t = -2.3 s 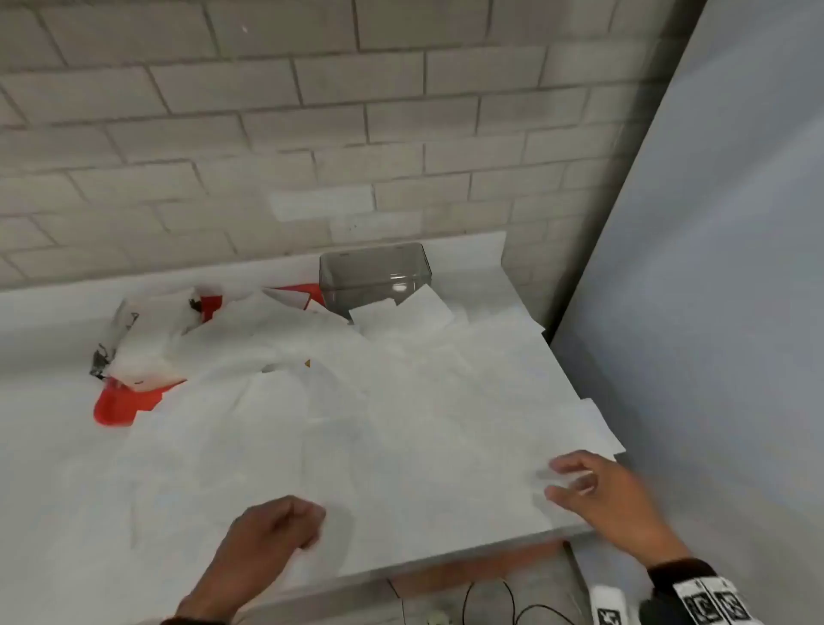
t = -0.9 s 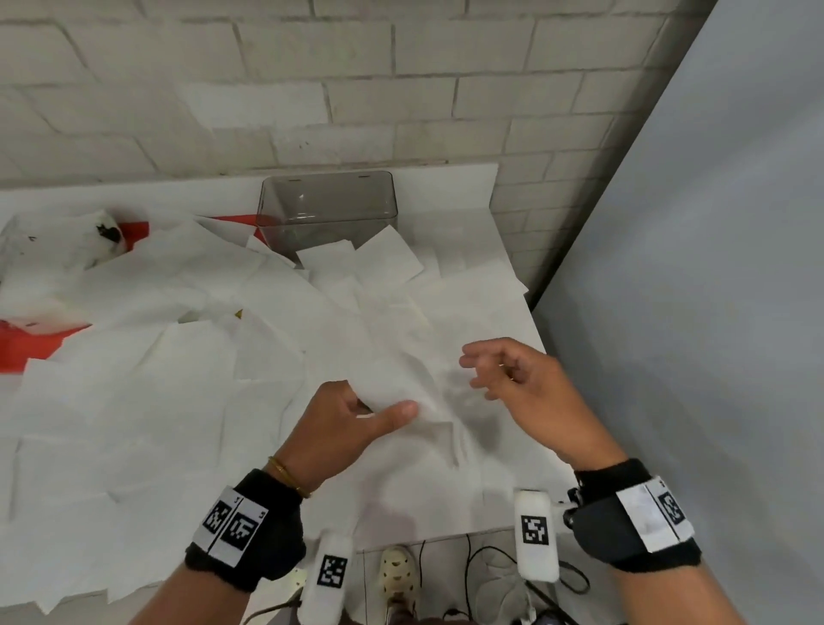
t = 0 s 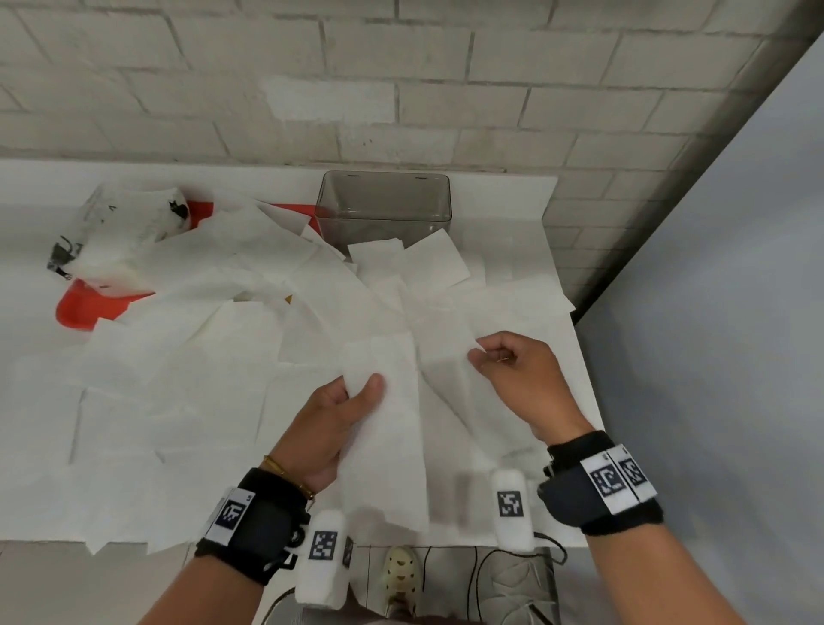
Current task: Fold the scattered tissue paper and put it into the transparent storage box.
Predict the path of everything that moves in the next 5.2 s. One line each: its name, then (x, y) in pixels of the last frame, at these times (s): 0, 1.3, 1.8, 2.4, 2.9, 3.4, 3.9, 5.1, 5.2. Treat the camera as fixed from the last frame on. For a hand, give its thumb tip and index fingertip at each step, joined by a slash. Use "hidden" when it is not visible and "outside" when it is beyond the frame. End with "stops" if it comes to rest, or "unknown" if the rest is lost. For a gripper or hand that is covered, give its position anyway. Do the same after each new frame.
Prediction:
white tissue stack: (384, 432) (552, 373) (513, 409) (431, 383) (406, 388) (406, 385) (411, 412) (405, 375) (401, 365)
left hand: (378, 378)/(397, 378) (388, 439)/(355, 395) (407, 428)/(377, 371) (376, 337)/(386, 361) (368, 337)/(402, 339) (350, 375)/(346, 359) (377, 430)/(372, 401) (403, 383)/(409, 367) (402, 368)/(411, 356)
right hand: (472, 351)/(471, 346) (571, 358)/(566, 342) (529, 386)/(523, 376) (461, 345)/(444, 332) (421, 346)/(427, 364) (455, 401)/(460, 389) (433, 438)/(439, 402) (404, 374)/(402, 354) (404, 367)/(396, 352)

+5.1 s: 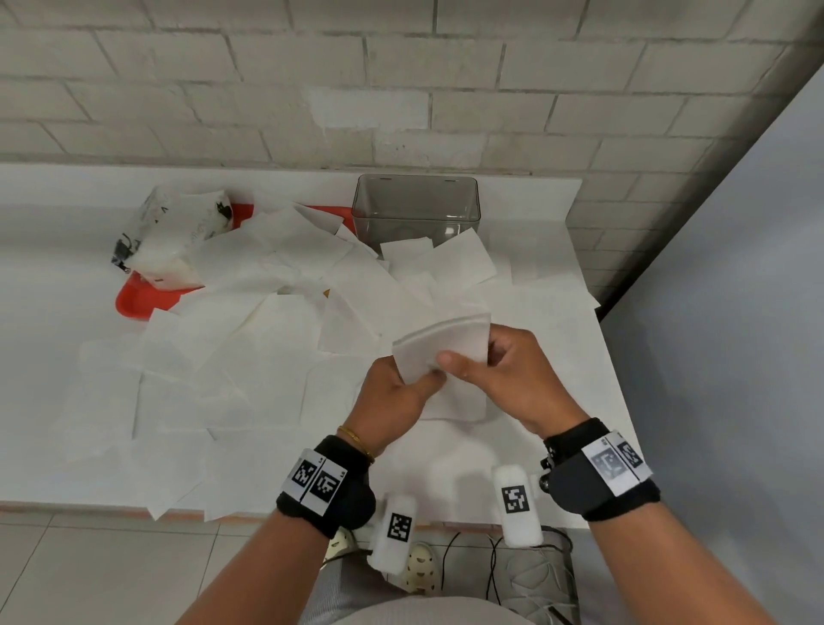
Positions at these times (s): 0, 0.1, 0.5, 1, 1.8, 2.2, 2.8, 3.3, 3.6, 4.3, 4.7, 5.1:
white tissue stack: (444, 358) (441, 348) (454, 361) (453, 355) (421, 324) (414, 301) (408, 176) (424, 203) (425, 217) (417, 206) stops
left hand: (442, 366)/(448, 352) (442, 352)/(450, 341) (439, 388)/(440, 384) (448, 384)/(447, 375) (386, 338)/(388, 335) (368, 307)/(373, 303) (366, 192)/(367, 196) (391, 187)/(394, 201) (398, 191)/(381, 200) (402, 334)/(400, 312) (397, 304)/(353, 284) (359, 289)/(321, 272)
right hand: (446, 356)/(443, 338) (445, 350)/(437, 336) (443, 372)/(441, 356) (454, 341)/(445, 333) (482, 342)/(464, 322) (477, 338)/(458, 311) (480, 355)/(487, 333) (479, 361)/(484, 335) (480, 359)/(483, 333) (416, 358)/(445, 328) (413, 350)/(443, 337) (425, 334)/(447, 332)

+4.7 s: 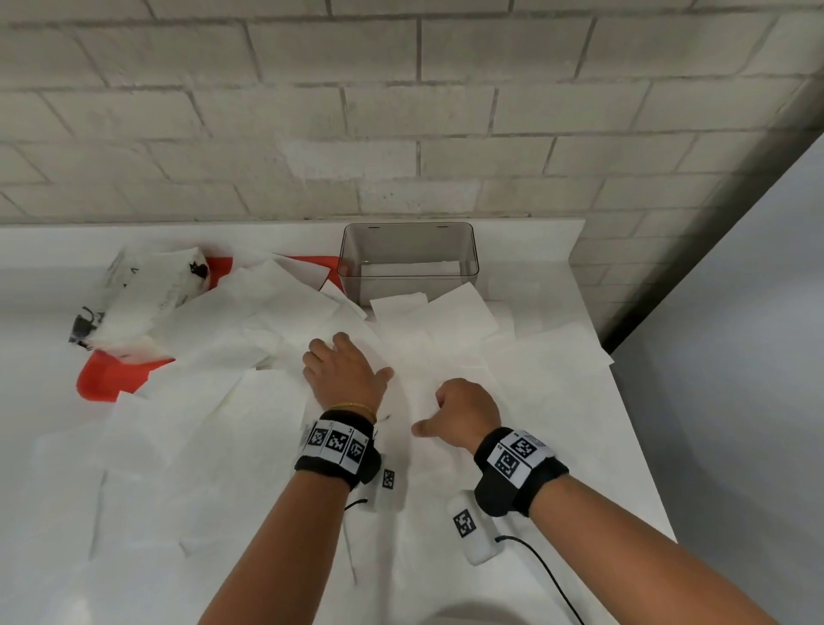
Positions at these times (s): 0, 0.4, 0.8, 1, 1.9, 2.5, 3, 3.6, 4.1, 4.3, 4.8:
white tissue stack: hidden hidden (446, 413) (468, 396) (423, 356) (451, 375) (442, 393) (438, 374) (454, 392) (459, 411) (458, 412)
left hand: (392, 371)/(342, 350) (349, 354)/(307, 337) (340, 314)/(300, 308) (328, 317)/(308, 308) (398, 339)/(409, 331) (396, 330)/(386, 382) (390, 353)/(409, 355) (425, 355)/(434, 357) (417, 396)/(408, 380) (428, 423)/(420, 398) (428, 420)/(422, 401)
right hand: (412, 428)/(445, 414) (424, 410)/(448, 408) (447, 388)/(447, 388) (473, 362)/(471, 369) (449, 349)/(449, 348) (466, 364)/(452, 354) (452, 390)/(449, 356) (429, 374)/(435, 356) (499, 394)/(505, 382) (486, 421)/(489, 396) (480, 427)/(484, 402)

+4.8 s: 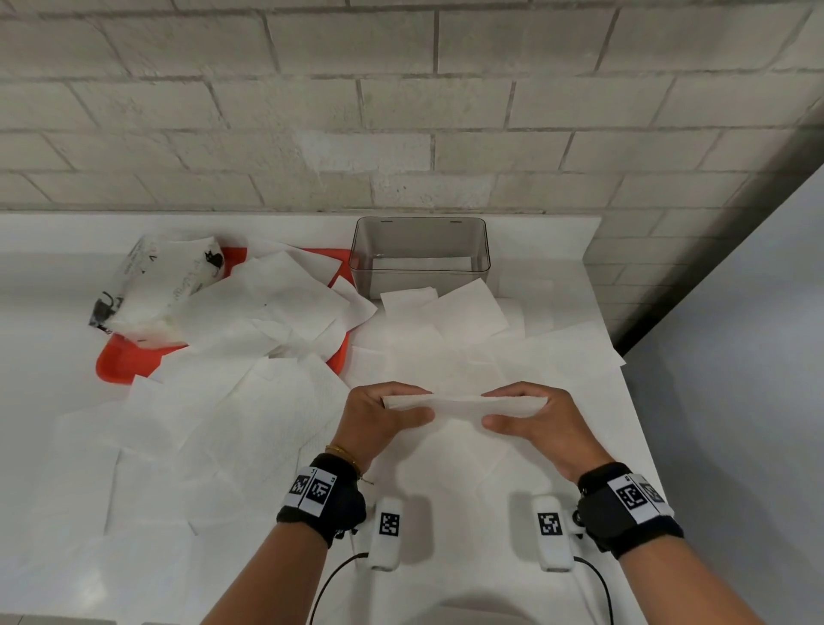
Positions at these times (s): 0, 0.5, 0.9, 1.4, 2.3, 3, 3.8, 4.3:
white tissue stack: (463, 407) (461, 402) (468, 398) (463, 388) (374, 228) (425, 237) (415, 232) (415, 232)
white tissue stack: hidden hidden hidden hidden hidden (416, 370) (440, 348) (396, 373)
left hand: (434, 414)/(428, 394) (431, 411)/(429, 392) (441, 414)/(443, 396) (436, 398)/(433, 384) (334, 246)/(336, 251) (393, 254)/(390, 250) (455, 329)/(460, 280) (395, 339)/(393, 349)
right hand: (486, 423)/(490, 398) (485, 424)/(493, 405) (483, 425)/(489, 403) (486, 404)/(487, 391) (444, 355)/(459, 337) (421, 364)/(444, 347) (457, 323)/(464, 327) (475, 314)/(497, 299)

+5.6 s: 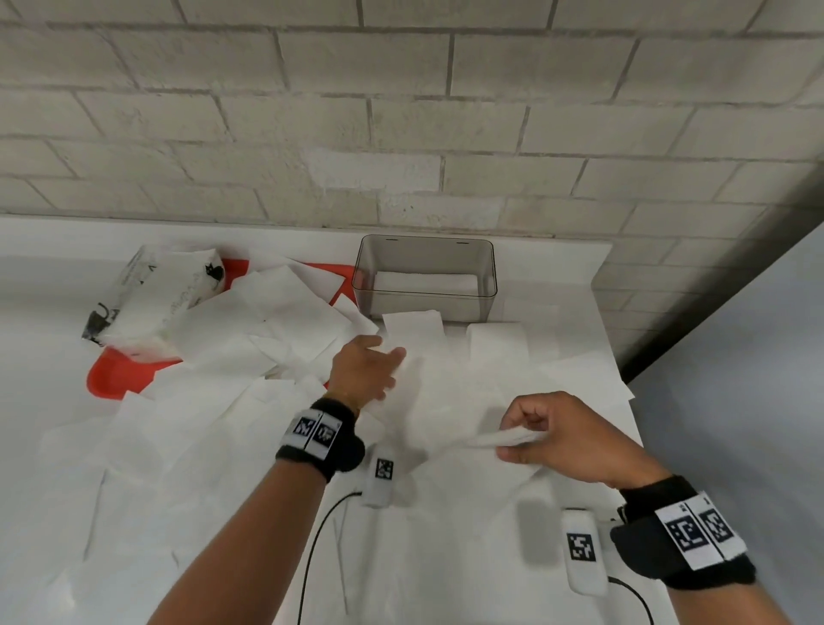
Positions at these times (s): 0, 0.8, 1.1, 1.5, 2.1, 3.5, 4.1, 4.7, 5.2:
white tissue stack: (476, 466) (502, 397) (493, 319) (472, 376) (462, 382) (481, 427) (478, 413) (474, 383) (494, 376)
left hand: (401, 348)/(382, 343) (397, 332)/(408, 323) (419, 372)/(451, 366) (416, 371)/(442, 347) (365, 347)/(429, 340) (458, 437)/(453, 419) (436, 407)/(436, 395) (445, 373)/(437, 334) (482, 384)/(502, 374)
right hand: (493, 452)/(508, 439) (529, 393)/(525, 390) (530, 326)/(514, 302) (509, 376)/(504, 369) (492, 401)/(485, 380) (500, 446)/(502, 417) (515, 419)/(515, 406) (478, 418)/(468, 405) (468, 405)/(470, 387)

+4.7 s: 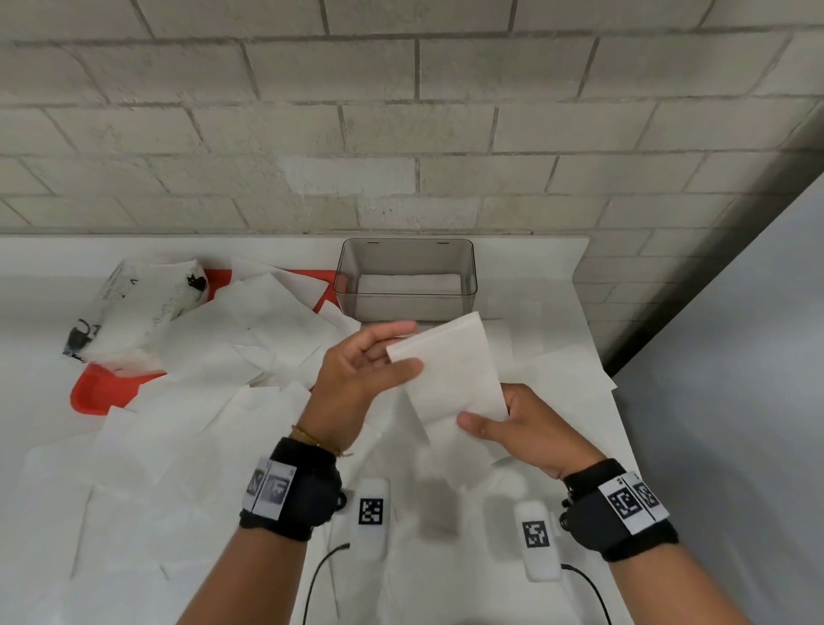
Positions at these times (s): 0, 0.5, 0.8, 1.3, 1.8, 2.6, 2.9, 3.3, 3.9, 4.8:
white tissue stack: (453, 380) (472, 373) (467, 397) (458, 391) (437, 375) (394, 287) (404, 265) (413, 275) (412, 282) (412, 282)
white tissue sheet: (498, 340) (498, 340) (498, 340) (498, 340) (498, 340) (498, 340) (472, 332) (474, 323) (458, 325) (389, 374)
left hand: (423, 372)/(415, 334) (460, 380)/(478, 370) (449, 414)/(465, 395) (445, 404)/(452, 382) (400, 364)/(395, 341) (347, 296)/(348, 298) (366, 263)/(365, 263) (380, 271)/(380, 271) (410, 270)/(409, 315) (365, 347)/(372, 347)
right hand: (460, 415)/(450, 403) (450, 403)/(450, 385) (445, 426)/(446, 412) (445, 418)/(444, 398) (489, 399)/(484, 387) (492, 360)/(504, 349) (454, 364)/(493, 324) (450, 351)/(504, 320) (471, 328)/(476, 296) (502, 398)/(511, 354)

